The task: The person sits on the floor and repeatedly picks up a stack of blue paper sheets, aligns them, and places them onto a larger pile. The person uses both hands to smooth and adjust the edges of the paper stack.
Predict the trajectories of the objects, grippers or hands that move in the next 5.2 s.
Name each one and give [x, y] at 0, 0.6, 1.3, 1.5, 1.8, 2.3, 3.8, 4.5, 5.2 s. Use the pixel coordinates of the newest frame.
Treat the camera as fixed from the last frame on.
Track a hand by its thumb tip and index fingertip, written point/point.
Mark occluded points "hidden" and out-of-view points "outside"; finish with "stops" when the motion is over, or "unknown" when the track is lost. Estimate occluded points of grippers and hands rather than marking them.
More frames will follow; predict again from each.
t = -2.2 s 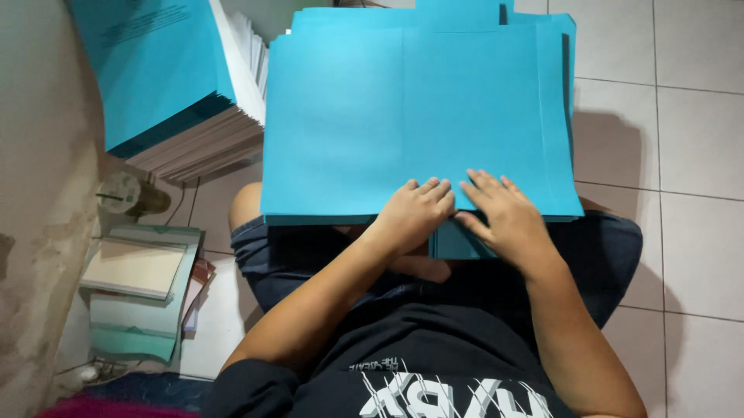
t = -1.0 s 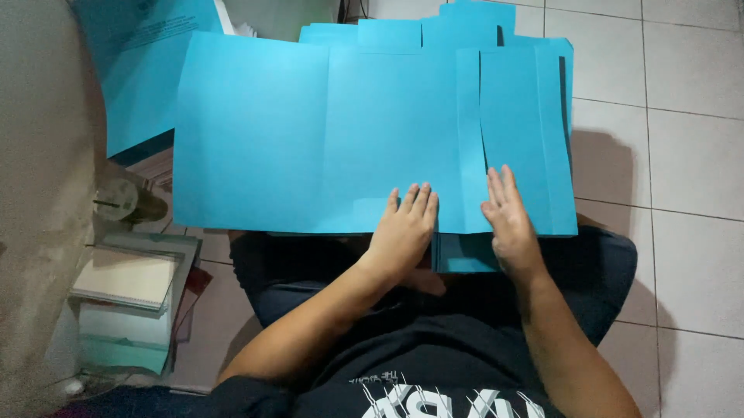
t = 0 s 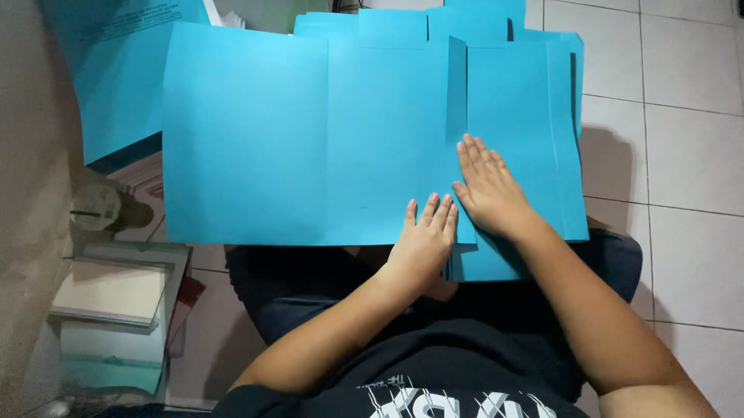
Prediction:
blue paper folder (first): [327, 139] [326, 138] [479, 198] [480, 207] [457, 187] [452, 138] [425, 150] [433, 155] [426, 151]
left hand: [441, 241]/[457, 207] [442, 295]/[454, 206] [495, 372]/[515, 361] [435, 319]/[443, 316] [370, 233]/[377, 223] [320, 124]/[322, 103] [370, 133]/[356, 95] [394, 136]/[359, 97] [371, 124]/[351, 93]
right hand: [455, 186]/[460, 147] [446, 115]/[455, 78] [587, 203]/[594, 166] [593, 208]/[595, 175] [594, 147]/[637, 114] [558, 133]/[562, 121] [380, 128]/[375, 95] [480, 151]/[502, 115] [454, 135]/[470, 99]

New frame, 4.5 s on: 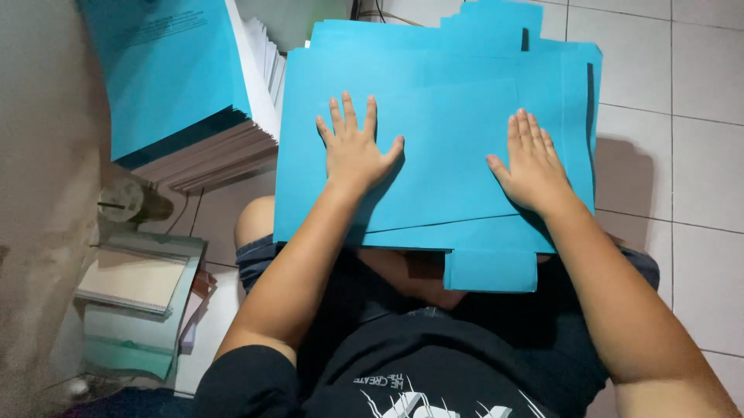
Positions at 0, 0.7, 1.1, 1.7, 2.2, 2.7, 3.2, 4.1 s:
blue paper folder (first): [439, 160] [434, 155] [428, 155] [435, 155] [433, 157] [432, 153] [428, 157] [436, 182]
left hand: [401, 140]/[368, 101] [379, 127]/[362, 97] [465, 219]/[471, 184] [418, 137]/[419, 103] [388, 206]/[364, 166] [405, 233]/[382, 177] [402, 231]/[383, 181] [318, 267]/[332, 247]
right hand: [488, 158]/[512, 122] [462, 141]/[480, 106] [474, 155]/[499, 119] [419, 136]/[422, 102] [499, 167]/[523, 132] [389, 144]/[387, 111] [502, 161]/[530, 131] [526, 185]/[548, 124]

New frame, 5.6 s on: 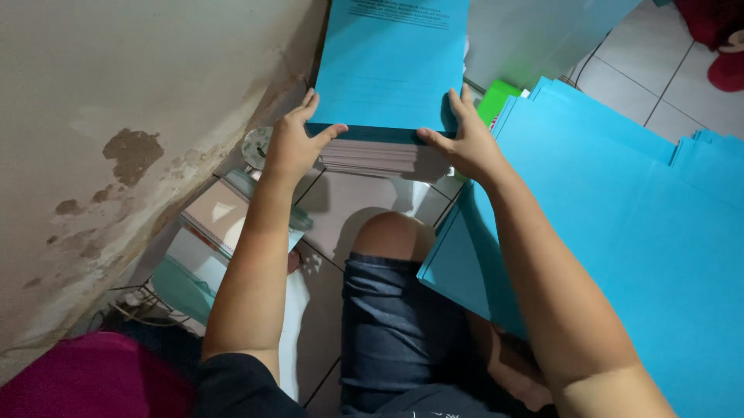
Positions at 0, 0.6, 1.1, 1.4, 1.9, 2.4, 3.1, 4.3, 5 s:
blue paper folder (second): [622, 244] [622, 244] [622, 244] [622, 244] [622, 244] [622, 244] [622, 244] [622, 244] [617, 271]
left hand: [347, 126]/[317, 97] [521, 285]/[525, 261] outside/[640, 367] outside/[642, 368] outside/[641, 368] [565, 408]/[638, 367] outside/[646, 374] outside/[642, 375] [485, 269]/[440, 238]
right hand: [415, 134]/[452, 91] [552, 284]/[550, 242] outside/[631, 380] outside/[633, 367] outside/[635, 370] outside/[632, 367] outside/[630, 370] outside/[624, 377] [593, 414]/[626, 365]

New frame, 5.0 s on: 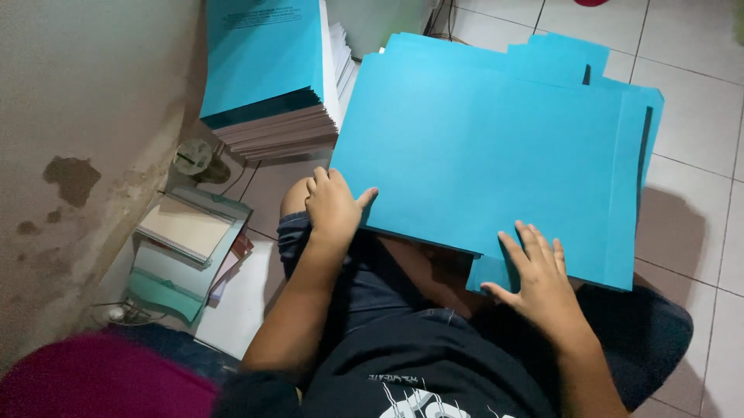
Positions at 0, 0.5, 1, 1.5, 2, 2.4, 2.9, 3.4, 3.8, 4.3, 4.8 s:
blue paper folder (second): [479, 165] [473, 161] [440, 135] [448, 133] [461, 142] [461, 144] [459, 146] [458, 149] [455, 146] [451, 146] [449, 141]
left hand: [375, 194]/[333, 180] [347, 165]/[335, 166] [298, 139]/[289, 137] [469, 197]/[466, 181] [483, 217]/[486, 174] [479, 217]/[488, 173] [479, 220]/[488, 175] [488, 217]/[488, 174] [557, 231]/[563, 195] [565, 240]/[569, 194] [564, 234]/[567, 192]
right hand: [487, 285]/[500, 236] [482, 302]/[491, 238] [496, 285]/[490, 228] [519, 222]/[521, 199] [494, 219]/[500, 188] [498, 213]/[508, 184] [522, 219]/[554, 189] [606, 225]/[630, 204] [563, 256]/[559, 234] [572, 169]/[589, 137] [562, 237]/[576, 202]

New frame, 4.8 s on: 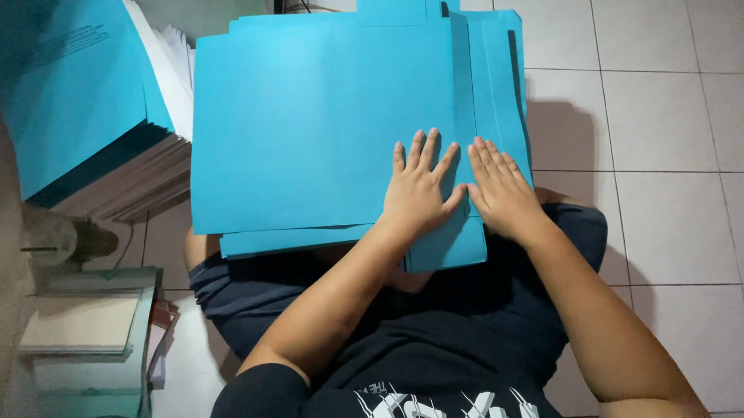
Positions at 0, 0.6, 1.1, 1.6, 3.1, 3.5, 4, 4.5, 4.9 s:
blue paper folder (second): [328, 128] [340, 123] [335, 127] [335, 129] [388, 144] [362, 143] stops
left hand: [465, 188]/[456, 144] [468, 181]/[460, 136] [465, 187]/[458, 143] [467, 183]/[458, 138] [207, 173]/[214, 164] [251, 131]/[238, 120] [387, 178]/[378, 139] [339, 136]/[313, 98] [321, 135]/[286, 100]
right hand: [468, 187]/[469, 149] [446, 58]/[454, 22] [465, 180]/[468, 142] [439, 63]/[448, 27] [580, 143]/[530, 101] [452, 132]/[468, 99] [386, 162]/[378, 127] [349, 116]/[350, 78] [333, 105]/[342, 65]

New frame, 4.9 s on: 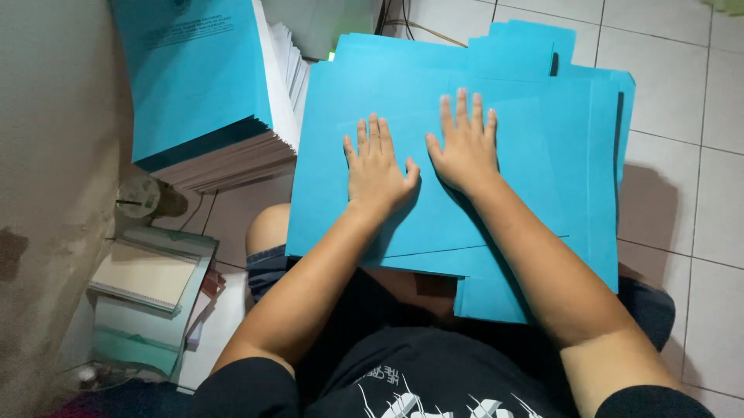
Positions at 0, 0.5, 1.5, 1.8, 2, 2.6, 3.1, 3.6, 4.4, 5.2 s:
blue paper folder (second): [448, 180] [449, 181] [453, 183] [455, 178] [452, 181] [450, 182] [452, 198] [506, 225] [259, 102] [171, 70]
left hand: [409, 164]/[383, 123] [409, 162]/[379, 124] [447, 151]/[443, 117] [397, 159]/[378, 126] [400, 226]/[370, 186] [424, 250]/[431, 218] [401, 275]/[416, 232] [351, 274]/[366, 259] [210, 204]/[199, 201] [175, 147]/[146, 134]
right hand: [427, 138]/[444, 101] [494, 203]/[525, 159] [447, 147]/[449, 112] [500, 154]/[514, 119] [513, 200]/[543, 165] [510, 214]/[544, 181] [559, 209]/[585, 184] [611, 314]/[663, 289] [334, 178]/[345, 114] [233, 132]/[252, 83]

